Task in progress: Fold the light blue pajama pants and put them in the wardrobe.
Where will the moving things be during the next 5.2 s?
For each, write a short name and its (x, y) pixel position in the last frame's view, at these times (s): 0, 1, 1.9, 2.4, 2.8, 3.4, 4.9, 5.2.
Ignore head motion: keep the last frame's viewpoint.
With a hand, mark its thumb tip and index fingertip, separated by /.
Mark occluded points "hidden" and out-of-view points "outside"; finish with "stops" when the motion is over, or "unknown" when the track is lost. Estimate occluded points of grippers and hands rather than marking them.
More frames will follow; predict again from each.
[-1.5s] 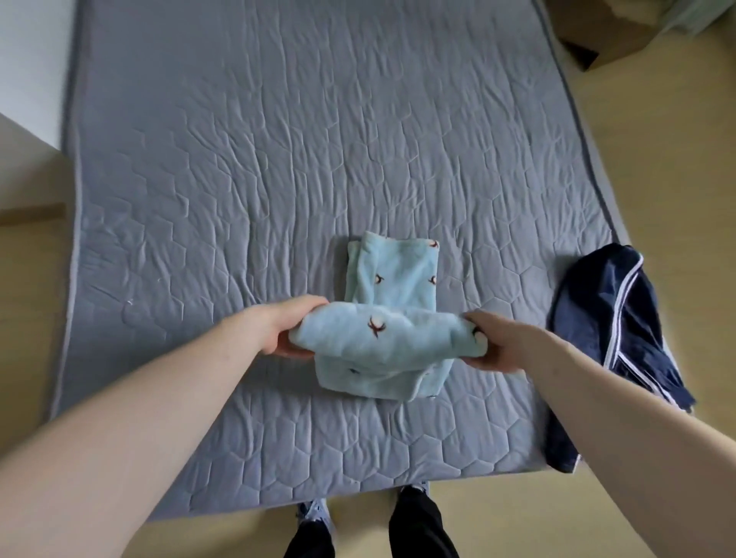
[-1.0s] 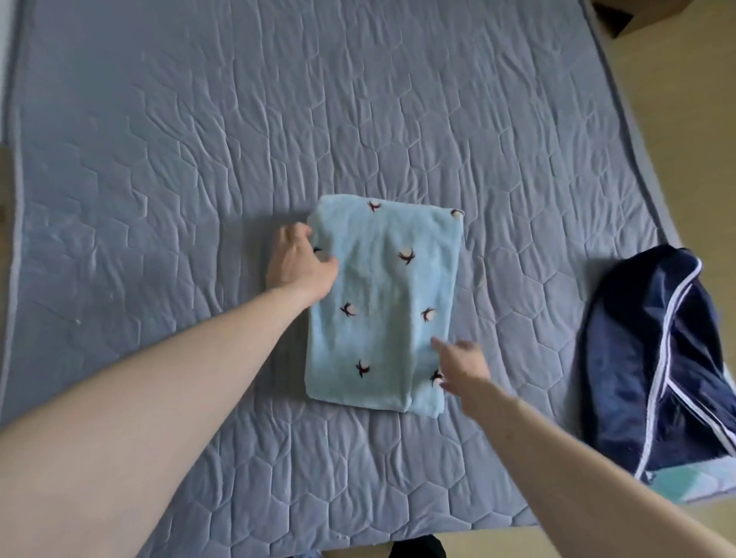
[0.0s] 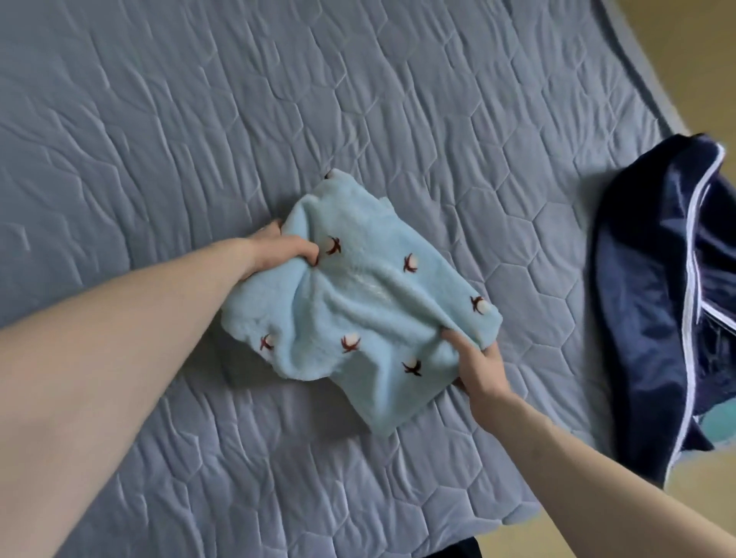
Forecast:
light blue pajama pants: (368, 305) (353, 511) hidden hidden hidden hidden hidden hidden
left hand: (322, 258)/(301, 232) outside/(198, 527) unknown
right hand: (442, 330)/(454, 317) (532, 397)/(532, 361) unknown

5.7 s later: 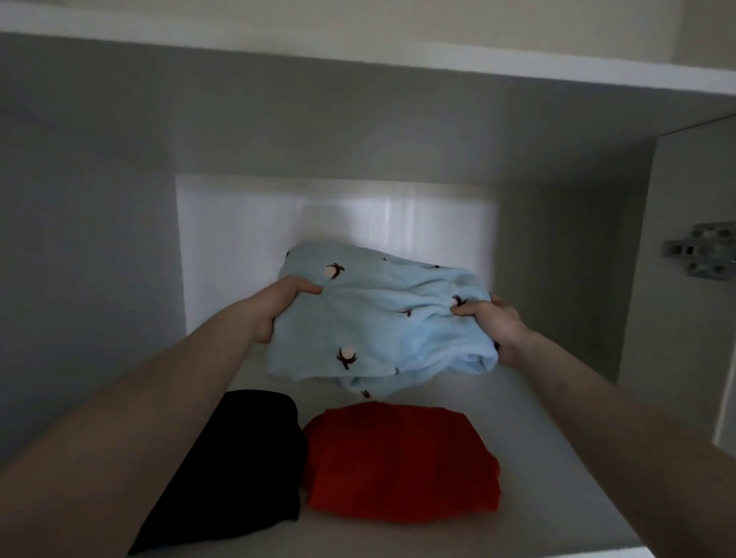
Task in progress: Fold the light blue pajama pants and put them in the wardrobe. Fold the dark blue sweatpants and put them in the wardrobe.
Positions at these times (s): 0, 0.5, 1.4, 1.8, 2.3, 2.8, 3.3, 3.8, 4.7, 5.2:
light blue pajama pants: (379, 318) (381, 344) (365, 349) (365, 349) hidden hidden hidden hidden hidden hidden
left hand: (323, 292)/(327, 303) (343, 322)/(340, 334) (419, 390)/(431, 365) outside unknown
right hand: (451, 313)/(462, 299) (432, 329)/(446, 324) (466, 397)/(465, 375) outside unknown

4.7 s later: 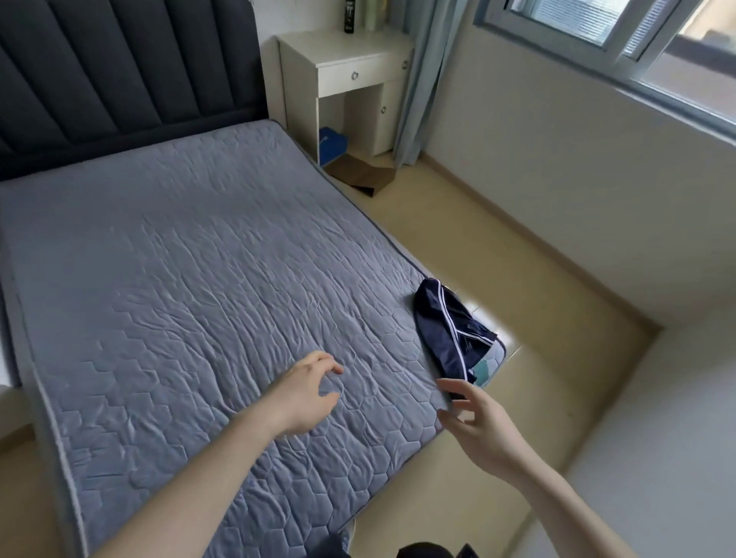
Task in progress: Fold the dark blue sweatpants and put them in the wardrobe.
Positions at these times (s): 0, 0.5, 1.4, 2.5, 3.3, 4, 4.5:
dark blue sweatpants with white stripes: (451, 331) (451, 331) (453, 328) (405, 325) (359, 254) (340, 105) (364, 319)
left hand: (338, 388)/(343, 371) (407, 342)/(407, 333) (474, 356)/(474, 350) (394, 353)/(380, 330) (341, 199)/(323, 208) (316, 57)/(301, 54) (354, 366)/(353, 363)
right hand: (441, 410)/(437, 382) (491, 345)/(486, 330) (481, 337)/(497, 337) (445, 323)/(450, 320) (409, 191)/(407, 192) (427, 60)/(412, 50) (424, 319)/(413, 323)

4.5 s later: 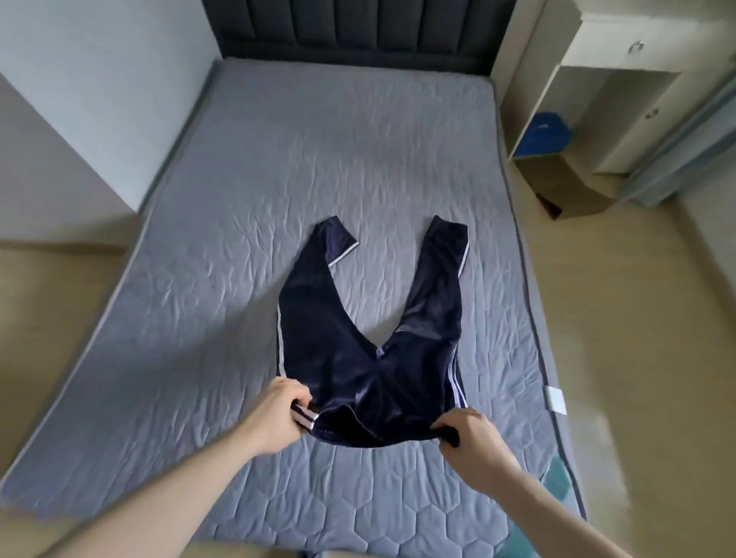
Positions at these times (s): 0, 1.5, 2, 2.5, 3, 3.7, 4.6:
dark blue sweatpants with white stripes: (374, 362) (408, 378) (405, 369) (397, 350) (413, 348) (420, 333) (416, 355)
left hand: (300, 415)/(296, 412) (424, 504)/(431, 497) (346, 360)/(331, 326) (347, 365)/(333, 315) stops
right hand: (448, 432)/(429, 422) (469, 471)/(455, 458) (409, 357)/(421, 344) (372, 303)/(384, 285) (446, 314)/(450, 308) (466, 235)/(464, 240) (424, 343)/(428, 346)

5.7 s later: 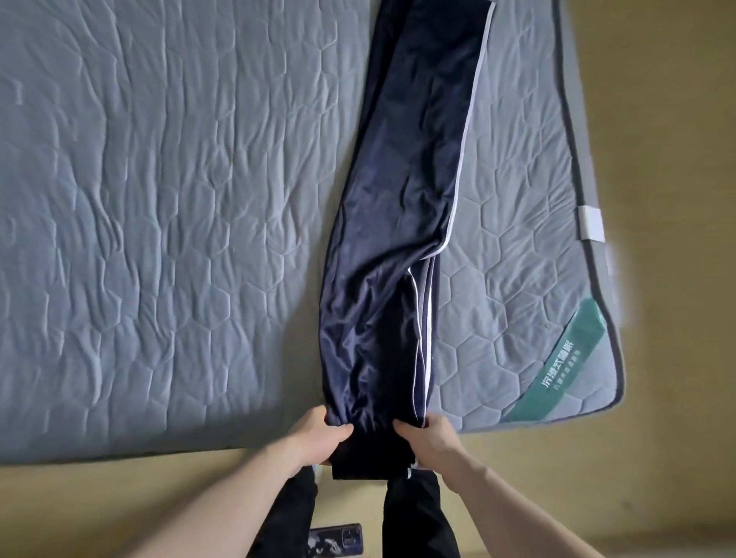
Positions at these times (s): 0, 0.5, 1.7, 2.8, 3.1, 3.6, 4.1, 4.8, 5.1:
dark blue sweatpants with white stripes: (391, 242) (394, 264) (410, 153) (390, 311) (389, 288) (389, 291) (387, 300) (118, 490) hidden
left hand: (351, 422)/(344, 422) (336, 452)/(312, 437) (358, 220)/(324, 218) (319, 346)/(310, 359) (338, 214)/(344, 243) (360, 267)/(332, 262) (350, 278)/(330, 252) outside unknown
right hand: (395, 426)/(398, 426) (396, 483)/(412, 481) (422, 215)/(447, 232) (438, 367)/(444, 392) (471, 243)/(453, 274) (418, 275)/(458, 268) (417, 281)/(430, 274) (303, 322)/(412, 163) unknown

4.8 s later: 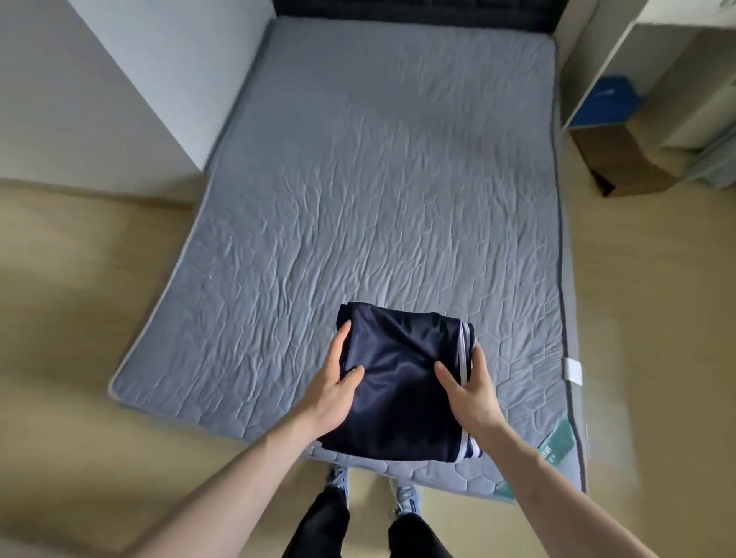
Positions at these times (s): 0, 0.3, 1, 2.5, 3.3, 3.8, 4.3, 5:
dark blue sweatpants with white stripes: (400, 383) (327, 389) outside outside outside outside outside outside
left hand: (360, 367)/(353, 321) (268, 387)/(238, 332) outside unknown
right hand: (438, 362)/(461, 336) (363, 344)/(379, 306) outside outside unknown

